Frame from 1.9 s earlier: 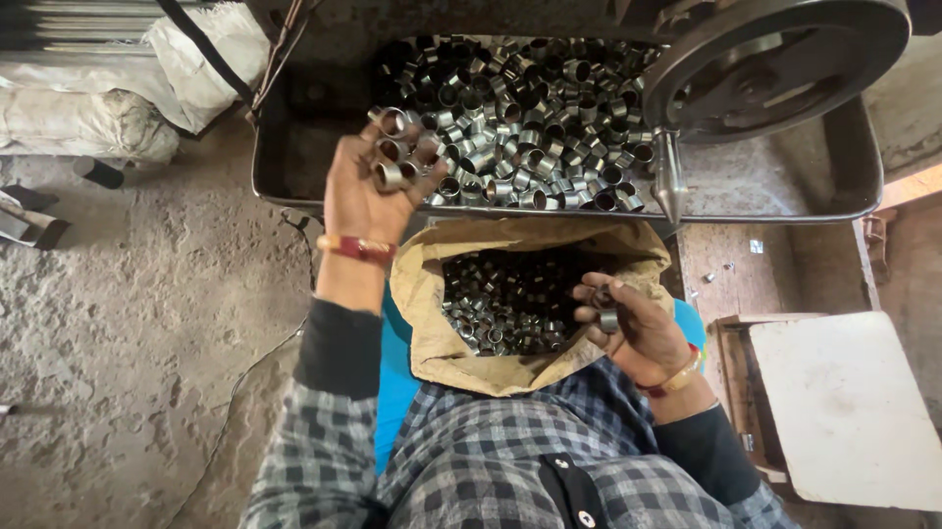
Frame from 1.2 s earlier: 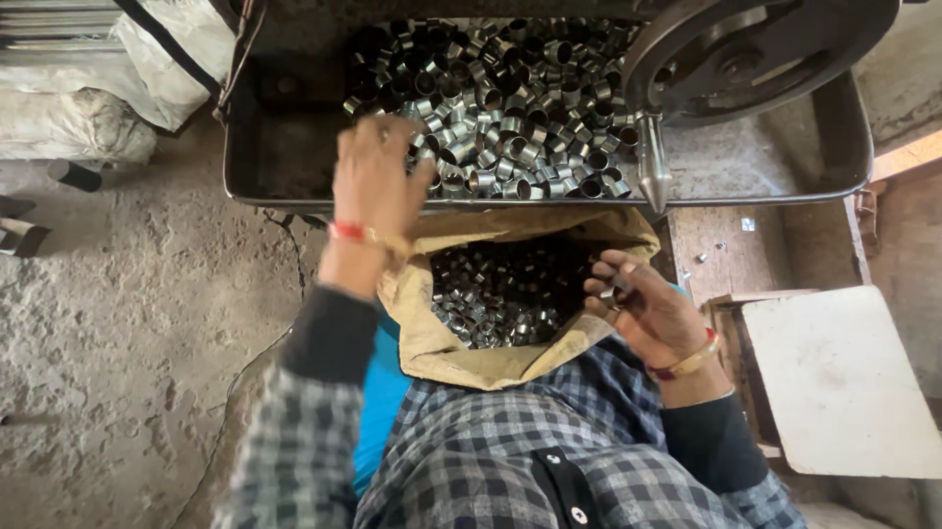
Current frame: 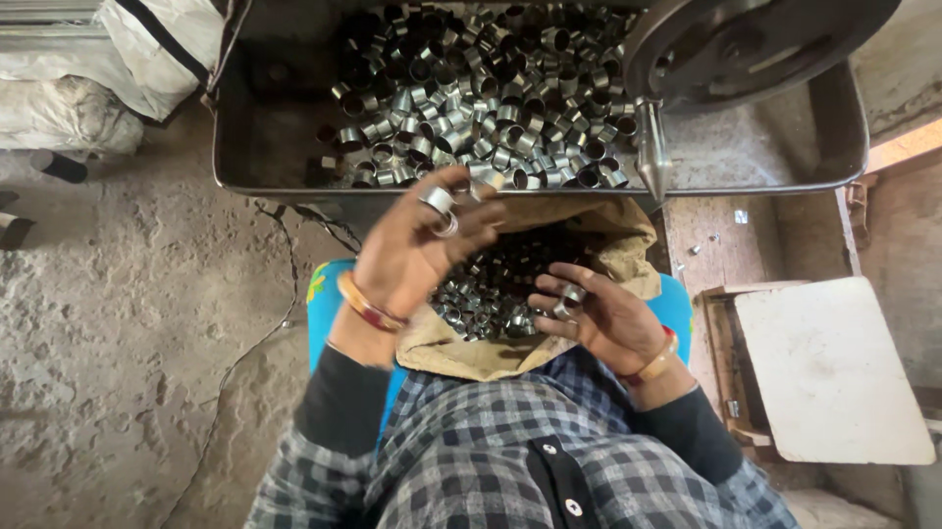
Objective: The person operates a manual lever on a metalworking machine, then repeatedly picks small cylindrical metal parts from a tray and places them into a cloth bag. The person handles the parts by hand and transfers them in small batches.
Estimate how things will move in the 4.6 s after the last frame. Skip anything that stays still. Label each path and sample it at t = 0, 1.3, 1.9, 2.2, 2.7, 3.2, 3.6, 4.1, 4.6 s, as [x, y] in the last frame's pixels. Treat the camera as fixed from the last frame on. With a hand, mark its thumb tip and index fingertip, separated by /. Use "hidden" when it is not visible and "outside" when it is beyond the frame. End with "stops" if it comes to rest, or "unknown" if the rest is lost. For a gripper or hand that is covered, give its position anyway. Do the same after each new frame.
handful of steel rings: hidden hidden [322, 94] [439, 184] [509, 289] [491, 306] hidden hidden hidden
handful of steel rings: hidden hidden [709, 142] [633, 180] [540, 249] [608, 224] hidden hidden hidden
left hand: [426, 192]/[460, 170] [391, 167]/[349, 99] [325, 106]/[316, 84] [423, 194]/[445, 173] [499, 255]/[527, 252] [504, 319]/[490, 285] [479, 301]/[489, 292] [376, 143]/[354, 85] [387, 137]/[383, 89]
right hand: [589, 275]/[555, 271] [624, 178]/[632, 131] [706, 146]/[703, 125] [662, 173]/[650, 145] [548, 246]/[537, 219] [607, 218]/[598, 197] [688, 137]/[705, 112] [665, 147]/[690, 152] [681, 155]/[686, 154]

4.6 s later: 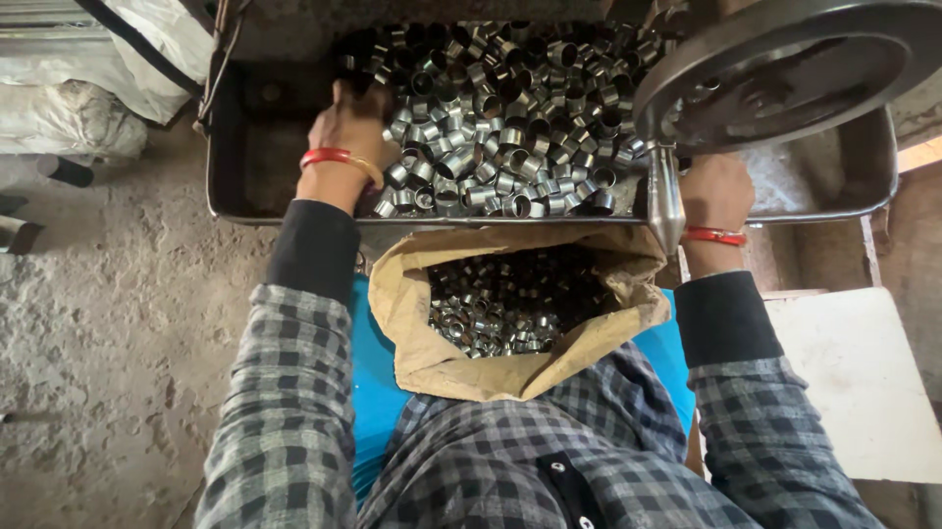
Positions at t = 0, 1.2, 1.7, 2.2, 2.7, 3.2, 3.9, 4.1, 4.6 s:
handful of steel rings: hidden hidden hidden hidden [397, 174] [523, 312] hidden hidden hidden
left hand: [387, 152]/[382, 103] [503, 332]/[518, 290] [435, 231]/[431, 199] [413, 199]/[390, 156] [375, 173]/[379, 141] [494, 315]/[507, 282] [485, 113]/[453, 77] [467, 57]/[451, 21] [429, 40]/[429, 42]
right hand: [689, 164]/[695, 163] [674, 149]/[682, 140] [661, 158]/[678, 143] [618, 180]/[632, 156] [671, 155]/[655, 152] [617, 195]/[596, 180] [662, 147]/[695, 110] [672, 151]/[684, 136] [675, 170]/[673, 160]

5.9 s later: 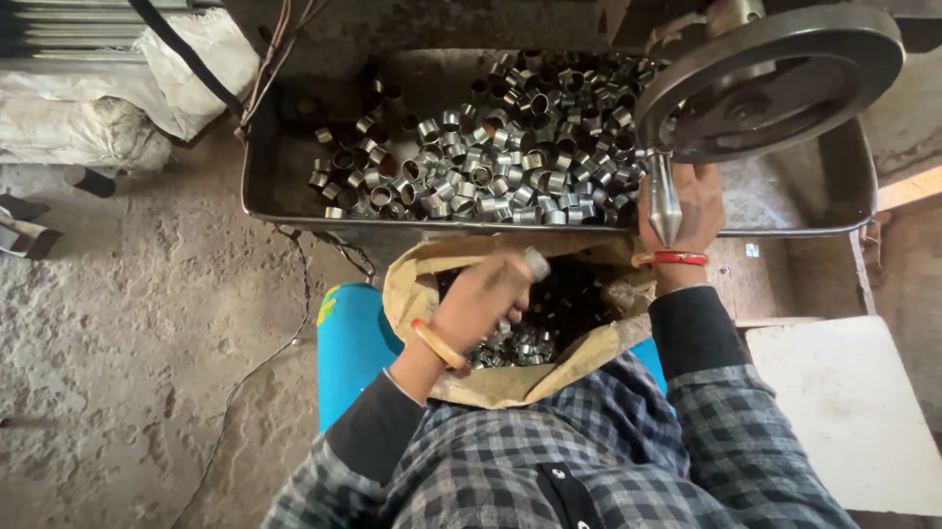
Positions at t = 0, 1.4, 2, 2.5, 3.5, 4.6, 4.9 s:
handful of steel rings: [531, 266] [494, 308] [522, 291] hidden hidden hidden hidden
handful of steel rings: hidden [635, 189] [565, 311] hidden hidden hidden hidden
handful of steel rings: hidden hidden hidden hidden [423, 151] [487, 321] [494, 314]
left hand: [525, 271]/[526, 279] [485, 292]/[505, 285] [528, 300]/[529, 267] [500, 204]/[461, 145] [385, 117]/[411, 118] [491, 316]/[490, 292] [482, 268]/[512, 276]
right hand: [652, 173]/[668, 143] [638, 154]/[634, 158] [600, 263]/[538, 269] [597, 227]/[610, 205] [654, 147]/[638, 153] [650, 154]/[645, 155] [526, 290]/[521, 260]

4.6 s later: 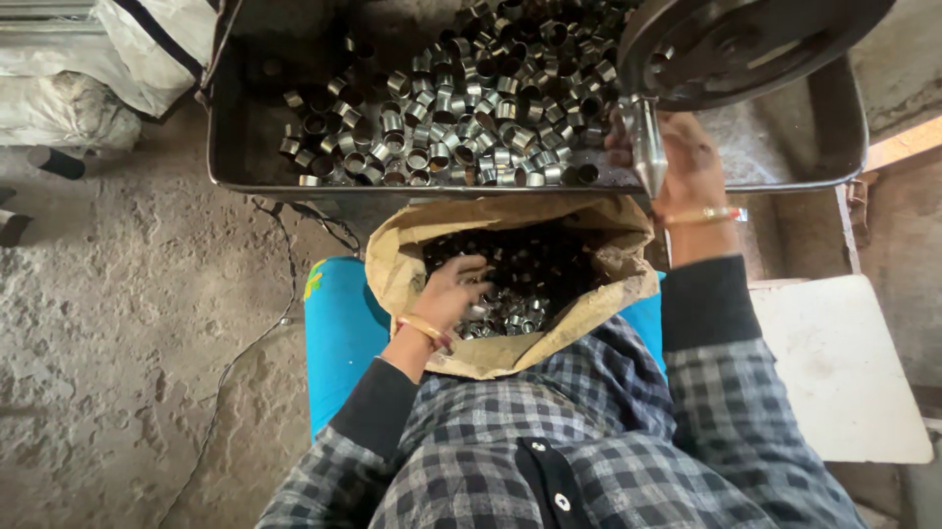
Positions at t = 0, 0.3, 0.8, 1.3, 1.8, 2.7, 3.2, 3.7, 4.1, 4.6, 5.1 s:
handful of steel rings: [478, 294] [484, 286] [488, 301] [475, 302] [474, 300] [499, 280] [507, 291] [484, 283] [478, 293] [479, 282] hidden
handful of steel rings: hidden hidden hidden [558, 125] [594, 105] [556, 245] [569, 263] [574, 268] [571, 288] [555, 303] [546, 312]
left hand: [482, 289]/[481, 265] [470, 240]/[502, 248] [483, 269]/[501, 275] [469, 263]/[492, 272] [467, 260]/[492, 270] [539, 284]/[519, 245] [536, 305]/[532, 270] [514, 290]/[499, 257] [482, 251]/[500, 256] [508, 287]/[504, 270] [526, 306]/[533, 283]
right hand: [641, 112]/[637, 114] [513, 259]/[507, 229] [474, 162]/[489, 89] [541, 148]/[560, 97] [586, 109]/[600, 78] [599, 221]/[551, 211] [613, 245]/[562, 228] [622, 247]/[568, 230] [618, 268]/[555, 250] [607, 275]/[549, 264] [568, 287]/[534, 272]

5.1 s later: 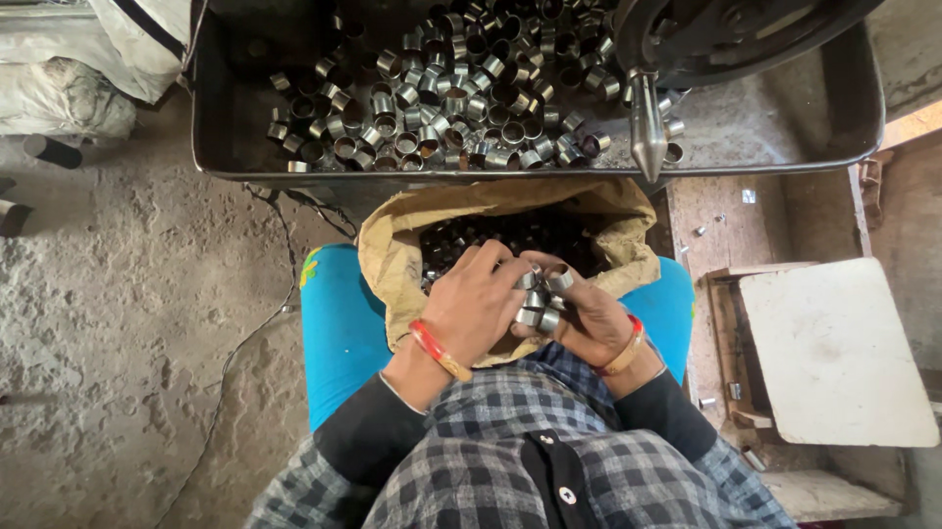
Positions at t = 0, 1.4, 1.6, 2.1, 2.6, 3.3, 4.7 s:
handful of steel rings: [540, 298] [508, 303] [506, 308] [493, 296] [487, 297] [503, 304] [479, 288]
left hand: [520, 293]/[526, 269] [492, 267]/[522, 268] [493, 270]/[519, 257] [470, 266]/[504, 248] [481, 269]/[502, 246] [537, 317]/[529, 298] [513, 299]/[507, 273]
right hand: [563, 273]/[528, 258] [594, 240]/[565, 233] [604, 251]/[571, 239] [566, 282]/[545, 280] [571, 282]/[547, 280] [597, 275]/[567, 269] [637, 145]/[671, 102]

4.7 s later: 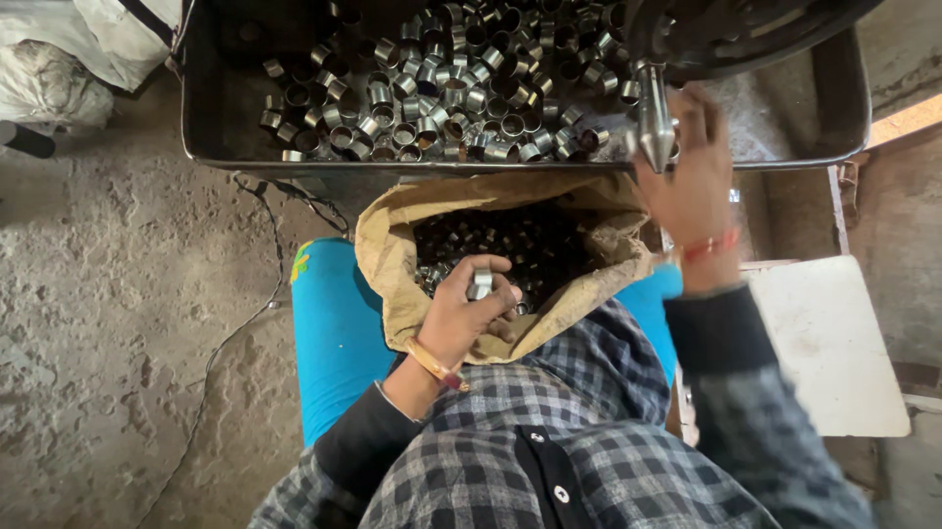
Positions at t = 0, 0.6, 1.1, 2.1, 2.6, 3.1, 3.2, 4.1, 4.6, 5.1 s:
handful of steel rings: [480, 284] [483, 309] [484, 297] hidden hidden hidden hidden hidden hidden hidden
handful of steel rings: hidden hidden [606, 231] [577, 270] [530, 279] [555, 311] [564, 313] [553, 316] [541, 313] [537, 315]
handful of steel rings: hidden hidden hidden hidden hidden hidden hidden hidden [519, 184] [467, 266]
left hand: [514, 295]/[508, 269] [492, 282]/[501, 279] [486, 269]/[517, 258] [502, 272]/[491, 244] [531, 304]/[526, 253] [563, 316]/[564, 282] [572, 322]/[576, 275] [665, 165]/[621, 154] [502, 113]/[512, 148] [446, 234]/[457, 237]
right hand: [640, 145]/[675, 102] [652, 113]/[667, 98] [592, 218]/[572, 207] [588, 238]/[557, 236] [539, 272]/[518, 267] [575, 297]/[539, 295] [592, 282]/[547, 285] [578, 281]/[535, 287] [556, 288]/[530, 282] [555, 275]/[521, 287]

